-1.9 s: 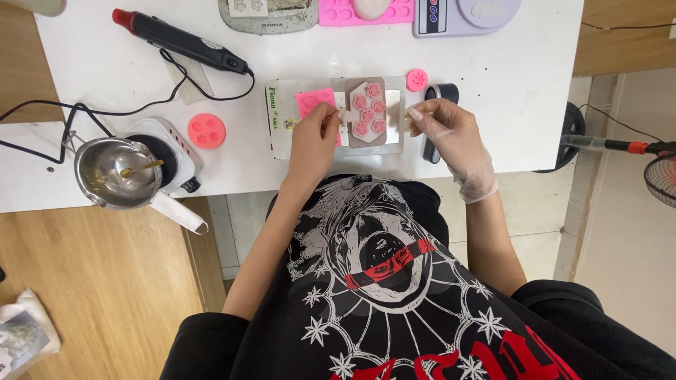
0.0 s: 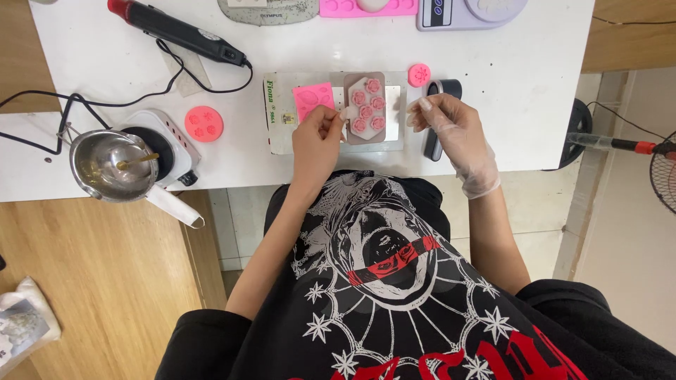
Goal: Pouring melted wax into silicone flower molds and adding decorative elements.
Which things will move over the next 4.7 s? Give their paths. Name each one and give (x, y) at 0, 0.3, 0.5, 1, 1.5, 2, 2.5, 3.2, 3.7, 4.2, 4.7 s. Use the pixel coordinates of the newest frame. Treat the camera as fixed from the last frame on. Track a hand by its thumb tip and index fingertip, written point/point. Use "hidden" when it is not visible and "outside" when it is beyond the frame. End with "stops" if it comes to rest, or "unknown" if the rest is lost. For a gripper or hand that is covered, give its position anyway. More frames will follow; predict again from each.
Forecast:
left hand: (344, 115)/(340, 125) (344, 116)/(341, 125) (341, 117)/(339, 124) (342, 115)/(339, 122) (344, 115)/(340, 122) (325, 122)/(319, 127) (300, 135)/(296, 141) (293, 135)/(291, 140) (283, 138)/(284, 142) (289, 138)/(289, 143) (292, 146)/(292, 150)
right hand: (423, 104)/(412, 112) (423, 104)/(412, 113) (423, 103)/(412, 114) (417, 104)/(409, 107) (380, 111)/(386, 83) (371, 146)/(383, 135) (350, 164)/(374, 151) (354, 160)/(371, 143) (366, 160)/(380, 147) (366, 159)/(381, 149) (367, 153)/(383, 144)

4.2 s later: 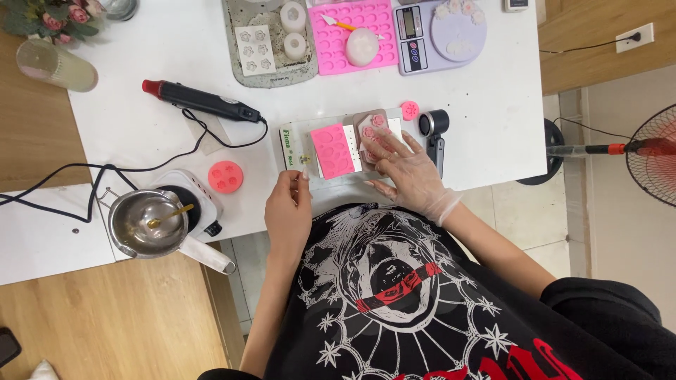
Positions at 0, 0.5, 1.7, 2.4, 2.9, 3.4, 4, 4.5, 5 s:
steel melting pot with white handle: (148, 224) (148, 224) (166, 212) (205, 182) (307, 135) (328, 125) (328, 122) (310, 124) (309, 125)
small gold spoon: (171, 215) (171, 215) (189, 204) (232, 181) (328, 131) (382, 120) (391, 116) (425, 110) (437, 126)
left hand: (304, 175)/(303, 180) (307, 182)/(306, 185) (222, 239)/(238, 225) (263, 224)/(279, 225) (341, 202)/(353, 213) (358, 192)/(364, 207) (355, 191)/(362, 204) (339, 190)/(349, 202) (338, 190)/(346, 203)
right hand: (374, 186)/(387, 175) (374, 181)/(387, 171) (380, 163)/(416, 106) (268, 192)/(264, 156) (374, 128)/(355, 122) (420, 112)/(402, 117) (435, 95)/(414, 108) (468, 94)/(447, 104) (476, 112)/(456, 121)

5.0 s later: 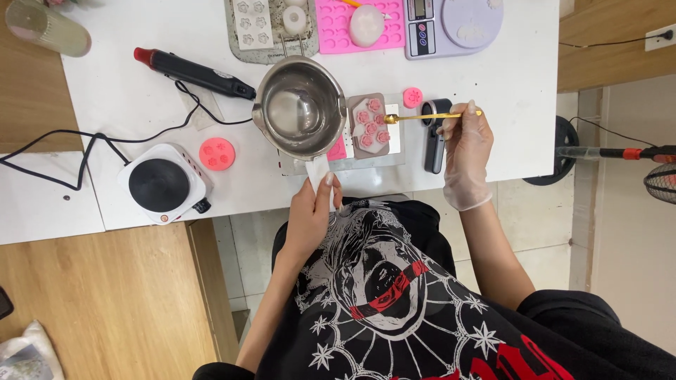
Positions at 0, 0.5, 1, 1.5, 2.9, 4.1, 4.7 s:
steel melting pot with white handle: (300, 108) (300, 107) (313, 102) (314, 103) (348, 104) (308, 108) (298, 119)
small gold spoon: (433, 116) (434, 123) (432, 135) (439, 135) (391, 125) (420, 147) (362, 126)
left hand: (327, 176)/(335, 190) (327, 177)/(335, 189) (330, 177)/(337, 188) (329, 176)/(336, 189) (354, 179)/(355, 194) (324, 179)/(330, 193) (325, 184)/(333, 199)
right hand: (475, 103)/(454, 112) (475, 112)/(454, 120) (472, 126)/(453, 132) (478, 131)/(459, 136) (428, 120)/(412, 123) (445, 154)/(436, 159) (394, 132)/(383, 129)

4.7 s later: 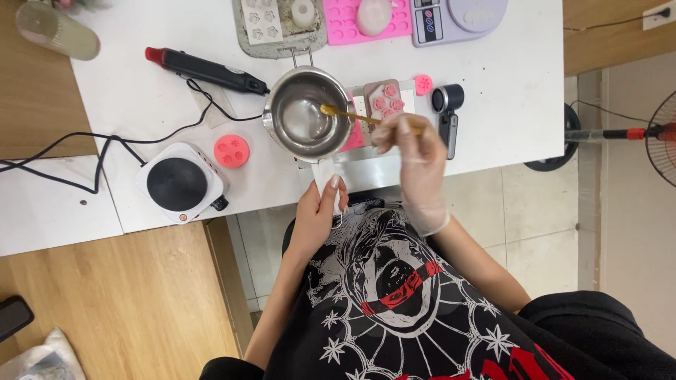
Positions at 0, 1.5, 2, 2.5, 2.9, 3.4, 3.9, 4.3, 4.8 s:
steel melting pot with white handle: (307, 113) (161, 211) (161, 204) stops
small gold spoon: (370, 119) (184, 190) stops
small white wax leaf: hidden (478, 32) (478, 32) (478, 32) (478, 32) (467, 30) (482, 38) (434, 137) (412, 174)
left hand: (333, 179)/(342, 194) (172, 245)/(184, 240) (123, 296)/(143, 297) (110, 297)/(97, 294) (143, 265)/(127, 264) (198, 244)/(180, 238) (218, 222)/(197, 222) (372, 167)/(368, 166) (390, 175)/(384, 183)
right hand: (403, 124)/(392, 122) (468, 64)/(485, 41) (461, 57)/(484, 18) (460, 69)/(486, 32) (465, 72)/(495, 34) (442, 62)/(451, 30) (459, 52)/(462, 44) (422, 149)/(428, 142) (407, 189)/(418, 168)

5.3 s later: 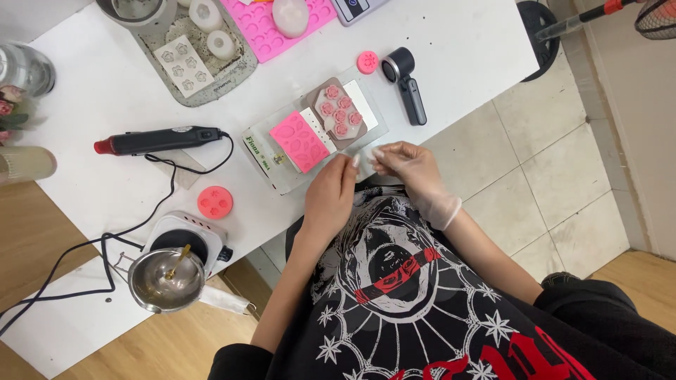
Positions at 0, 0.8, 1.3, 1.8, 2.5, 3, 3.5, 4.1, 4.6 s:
small white wax leaf: (365, 158) (357, 134) (358, 134) (359, 134) (358, 134) (356, 136) (355, 131) stops
left hand: (354, 163)/(351, 171) (338, 160)/(339, 170) (337, 161)/(338, 172) (337, 161)/(338, 171) (321, 131)/(304, 113) (344, 143)/(306, 84) (348, 150)/(321, 87) (355, 150)/(328, 89) (352, 149)/(326, 88)
right hand: (380, 153)/(375, 153) (365, 135)/(366, 143) (364, 134)/(367, 143) (364, 134)/(366, 144) (361, 134)/(366, 143) (359, 132)/(364, 142) (358, 130)/(362, 137) stops

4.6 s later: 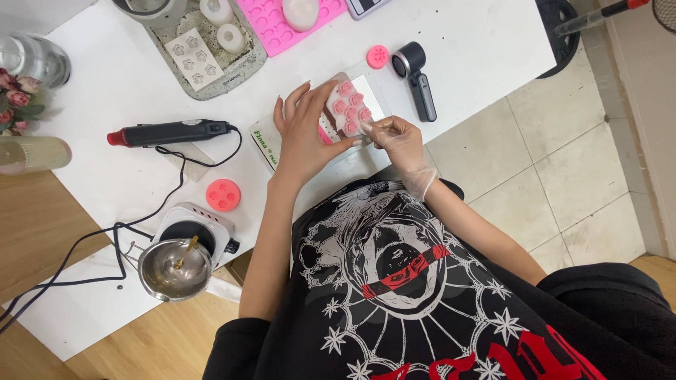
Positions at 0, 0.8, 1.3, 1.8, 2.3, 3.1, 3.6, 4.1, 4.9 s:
hexagonal wax piece with pink roses: (350, 108) (346, 107) (345, 110) (345, 110) (345, 111) (341, 125) stops
small white wax leaf: (340, 122) (336, 120) (335, 122) (334, 123) (335, 124) (331, 137) stops
small white wax leaf: (363, 127) (360, 126) (359, 131) (360, 132) (361, 133) (361, 146) stops
left hand: (358, 146)/(334, 83) (358, 144)/(326, 82) (357, 143)/(325, 82) (355, 144)/(328, 84) (356, 143)/(329, 85) (308, 164)/(278, 133) (242, 196)/(263, 183) (251, 209)/(264, 193) (280, 202)/(293, 197)
right hand: (366, 128)/(370, 131) (365, 125)/(373, 127) (373, 122)/(377, 127) (373, 129)/(374, 136) (373, 131)/(374, 137) (411, 102)/(400, 118) (436, 65)/(422, 81) (469, 57)/(451, 65) outside/(449, 1)

